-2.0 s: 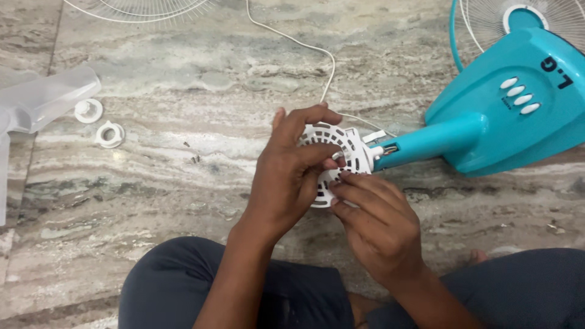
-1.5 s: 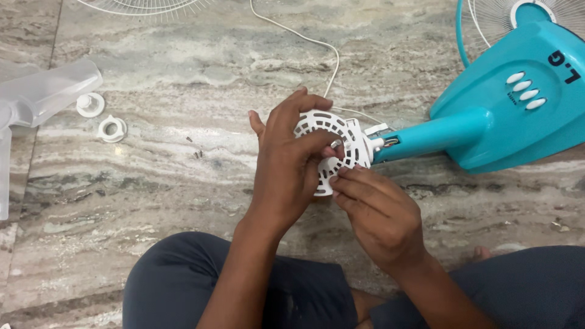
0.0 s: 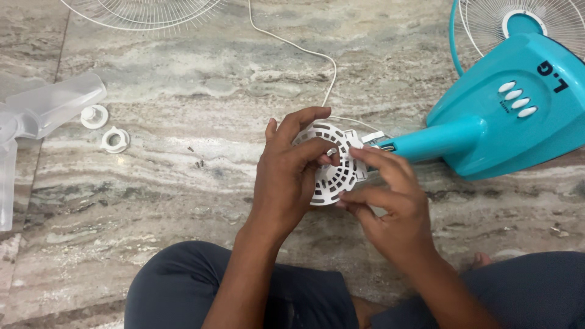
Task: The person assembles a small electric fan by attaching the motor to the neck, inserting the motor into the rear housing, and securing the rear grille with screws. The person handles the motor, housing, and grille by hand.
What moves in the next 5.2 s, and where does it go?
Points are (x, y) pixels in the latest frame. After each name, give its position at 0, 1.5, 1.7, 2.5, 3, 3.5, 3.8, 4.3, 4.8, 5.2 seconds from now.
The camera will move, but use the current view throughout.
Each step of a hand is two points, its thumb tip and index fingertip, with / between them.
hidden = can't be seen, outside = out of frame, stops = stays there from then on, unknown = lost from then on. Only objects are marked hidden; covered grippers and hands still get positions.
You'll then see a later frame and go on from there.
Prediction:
small dark screw: (340, 198) (326, 188) (329, 186) (326, 190) (328, 188) (333, 185) hidden hidden hidden hidden
left hand: (314, 159)/(333, 155) (323, 162)/(335, 163) (322, 162)/(335, 162) (320, 160)/(336, 151) (322, 163)/(338, 155) (325, 161)/(340, 155) (324, 161)/(341, 154) (326, 162)/(342, 154) stops
right hand: (343, 205)/(345, 193) (332, 197)/(329, 186) (336, 196)/(335, 187) (332, 200)/(333, 190) (338, 196)/(336, 188) (340, 193)/(338, 186) (338, 196)/(334, 187) (333, 192)/(334, 184) (336, 190)/(337, 181) (336, 196)/(336, 186)

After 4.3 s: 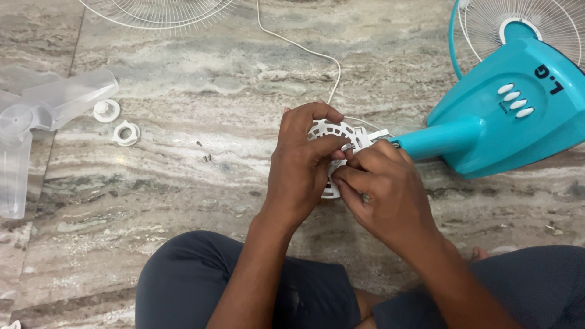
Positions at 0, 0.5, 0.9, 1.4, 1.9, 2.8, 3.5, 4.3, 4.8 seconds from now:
small dark screw: hidden hidden hidden (338, 177) (351, 178) (348, 192) (340, 181) stops
right hand: (338, 184)/(339, 176) (341, 183)/(342, 173) (341, 188)/(341, 178) (347, 185)/(343, 175) (360, 182)/(355, 172) (355, 197)/(348, 189) (347, 187)/(342, 175) (343, 184)/(343, 173) (342, 186)/(344, 172)

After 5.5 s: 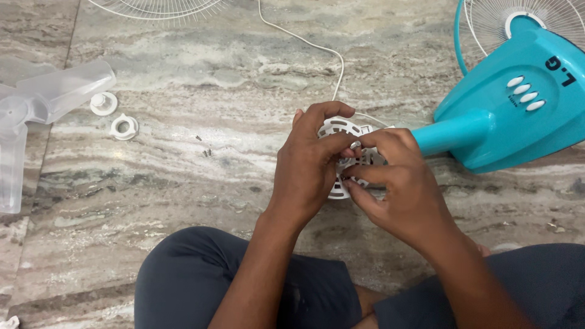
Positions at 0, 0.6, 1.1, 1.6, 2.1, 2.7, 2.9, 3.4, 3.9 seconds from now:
right hand: (351, 188)/(346, 174) (360, 176)/(343, 169) (351, 178)/(343, 169) (351, 188)/(345, 175) (348, 188)/(350, 169) stops

